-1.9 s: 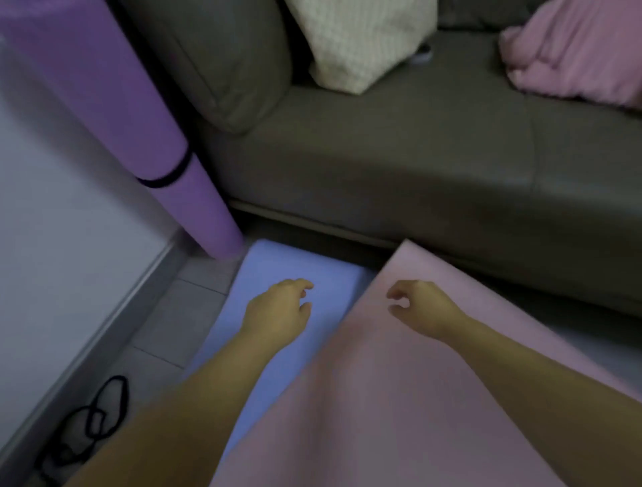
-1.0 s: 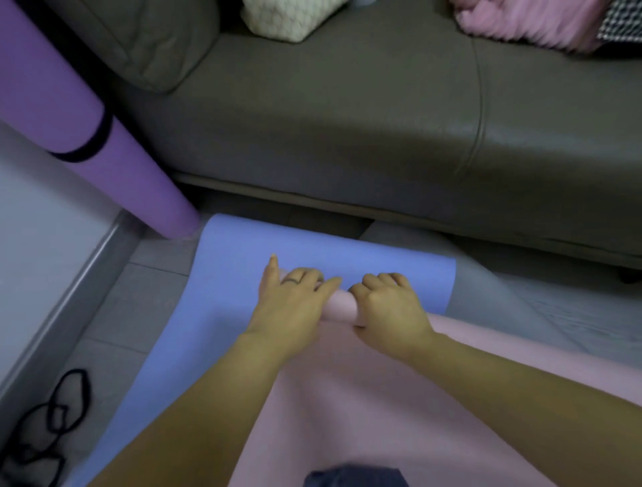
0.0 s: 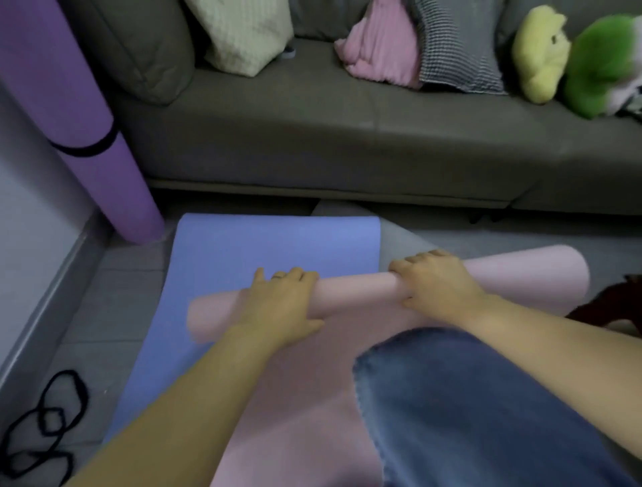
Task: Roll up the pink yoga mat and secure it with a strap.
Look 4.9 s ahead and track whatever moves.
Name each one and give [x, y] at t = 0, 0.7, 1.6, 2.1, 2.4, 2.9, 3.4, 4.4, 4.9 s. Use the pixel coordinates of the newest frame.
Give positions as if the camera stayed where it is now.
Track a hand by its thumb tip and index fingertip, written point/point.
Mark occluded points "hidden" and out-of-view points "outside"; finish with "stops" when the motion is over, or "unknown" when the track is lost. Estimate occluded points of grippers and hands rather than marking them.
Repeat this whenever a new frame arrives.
pink yoga mat: [346, 311] [463, 319] [451, 388] outside hidden outside outside outside outside
left hand: [333, 316]/[325, 270] [474, 316]/[462, 283] [461, 395]/[431, 376] outside unknown
right hand: [399, 296]/[393, 273] [524, 306]/[508, 291] [493, 377]/[480, 345] outside unknown

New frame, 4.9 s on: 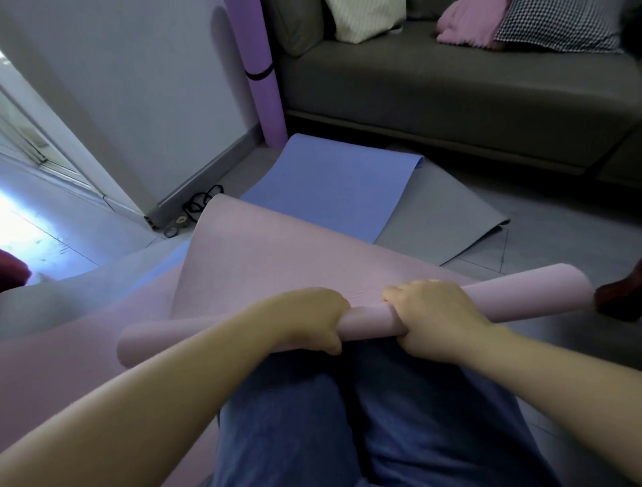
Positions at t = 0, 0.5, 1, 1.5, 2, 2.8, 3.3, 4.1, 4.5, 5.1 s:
pink yoga mat: [363, 319] [352, 313] [352, 309] [359, 306] [347, 315] [339, 327] [345, 324] [367, 288] [362, 317] [346, 314]
left hand: [337, 344]/[338, 326] [360, 339]/[332, 325] [330, 328]/[331, 289] [336, 348]/[335, 324] [300, 360]/[309, 320] [315, 359]/[314, 308] [316, 360]/[315, 314] [323, 314]/[337, 275] [340, 350]/[343, 314] [319, 349]/[336, 295]
right hand: [403, 323]/[396, 309] [395, 330]/[374, 301] [382, 318]/[373, 301] [389, 325]/[386, 303] [362, 347]/[362, 327] [373, 352]/[373, 330] [381, 344]/[372, 304] [402, 329]/[412, 295] [384, 343]/[375, 290] [378, 344]/[373, 309]

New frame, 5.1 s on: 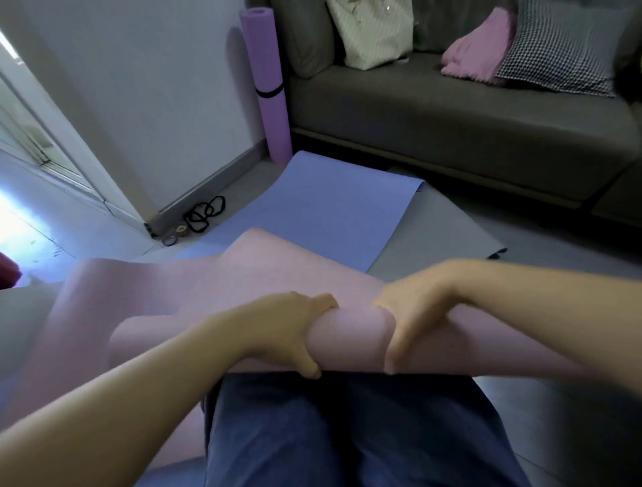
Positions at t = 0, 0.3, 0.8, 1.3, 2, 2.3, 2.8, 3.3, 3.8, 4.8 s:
pink yoga mat: [351, 339] [358, 347] [356, 330] [350, 364] [344, 363] [356, 343] [336, 269] [356, 344] [336, 336] [336, 332]
left hand: [322, 374]/[342, 319] [336, 377]/[343, 336] [327, 359]/[341, 310] [339, 394]/[340, 346] [321, 392]/[330, 345] [337, 381]/[348, 303] [320, 285]/[321, 242] [355, 372]/[354, 338] [319, 386]/[324, 296] [320, 376]/[327, 301]
right hand: [384, 373]/[378, 335] [380, 384]/[365, 312] [380, 361]/[365, 327] [394, 403]/[367, 338] [376, 419]/[352, 325] [373, 379]/[350, 324] [345, 295]/[334, 255] [376, 378]/[334, 294] [368, 357]/[338, 324] [373, 362]/[347, 326]

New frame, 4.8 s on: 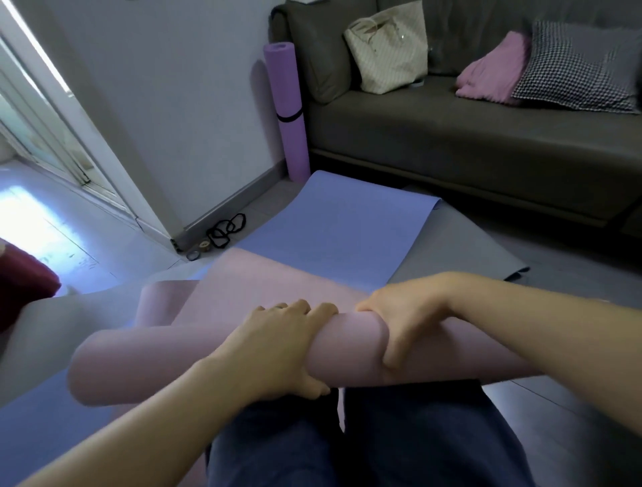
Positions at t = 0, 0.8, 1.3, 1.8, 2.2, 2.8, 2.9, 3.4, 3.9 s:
pink yoga mat: [346, 347] [346, 344] [354, 379] [359, 349] [348, 358] [335, 336] [330, 339] [333, 359] [331, 334]
left hand: [330, 390]/[338, 317] [323, 389]/[331, 309] [322, 395]/[337, 359] [341, 360]/[328, 308] [330, 378]/[313, 348] [311, 395]/[304, 307] [310, 387]/[313, 306] [305, 366]/[312, 349] [313, 378]/[317, 295]
right hand: [382, 378]/[357, 342] [391, 375]/[357, 322] [400, 426]/[369, 321] [386, 382]/[361, 330] [379, 383]/[352, 321] [363, 370]/[337, 311] [366, 370]/[343, 323] [362, 410]/[329, 307] [358, 366]/[323, 312]

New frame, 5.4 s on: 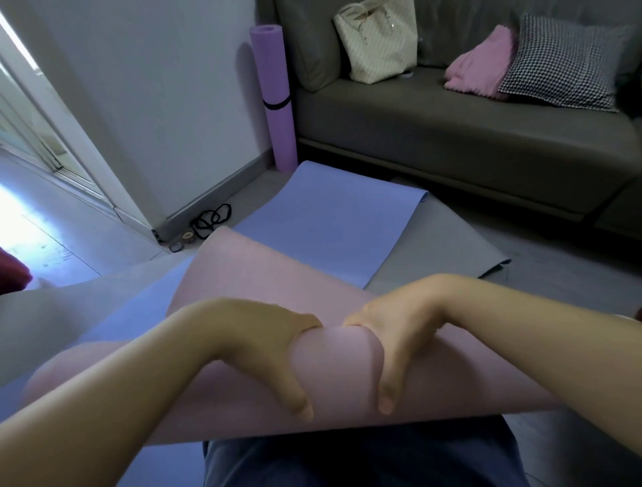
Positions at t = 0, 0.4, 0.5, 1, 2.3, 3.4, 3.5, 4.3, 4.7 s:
pink yoga mat: [339, 374] [339, 365] [340, 359] [341, 341] [358, 305] [341, 305] [334, 295] [347, 349] [334, 322]
left hand: [311, 411]/[326, 346] [310, 377]/[321, 344] [317, 367]/[325, 319] [317, 377]/[327, 290] [316, 342]/[323, 274] [319, 338]/[334, 262] [313, 332]/[330, 254] [322, 341]/[340, 287] [327, 362]/[320, 278]
right hand: [378, 397]/[343, 349] [370, 417]/[335, 305] [369, 407]/[335, 302] [380, 388]/[338, 293] [393, 330]/[380, 263] [358, 333]/[330, 267] [358, 324]/[325, 259] [371, 401]/[337, 299] [347, 326]/[324, 287]

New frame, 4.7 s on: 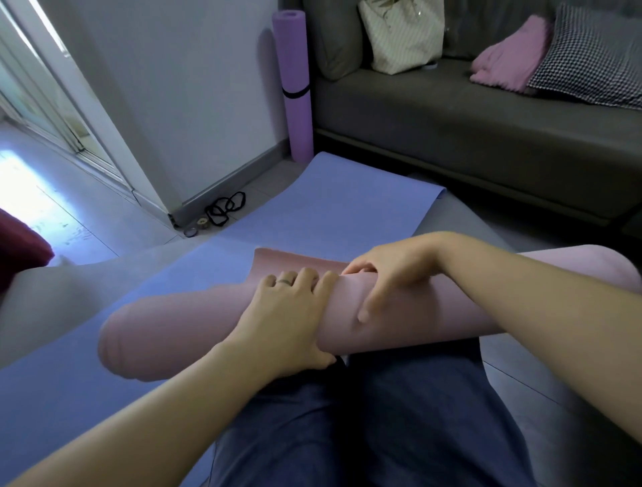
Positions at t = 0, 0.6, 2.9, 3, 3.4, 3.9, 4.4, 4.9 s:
pink yoga mat: [346, 313] [355, 362] [371, 343] [363, 343] [366, 324] [357, 347] [355, 383] [348, 332]
left hand: [338, 352]/[334, 268] [331, 407]/[343, 320] [354, 358]/[373, 296] [366, 389]/[369, 296] [361, 344]/[365, 279] [347, 391]/[358, 312] [351, 369]/[345, 353] [355, 378]/[348, 279]
right hand: [359, 318]/[337, 278] [380, 359]/[373, 337] unknown

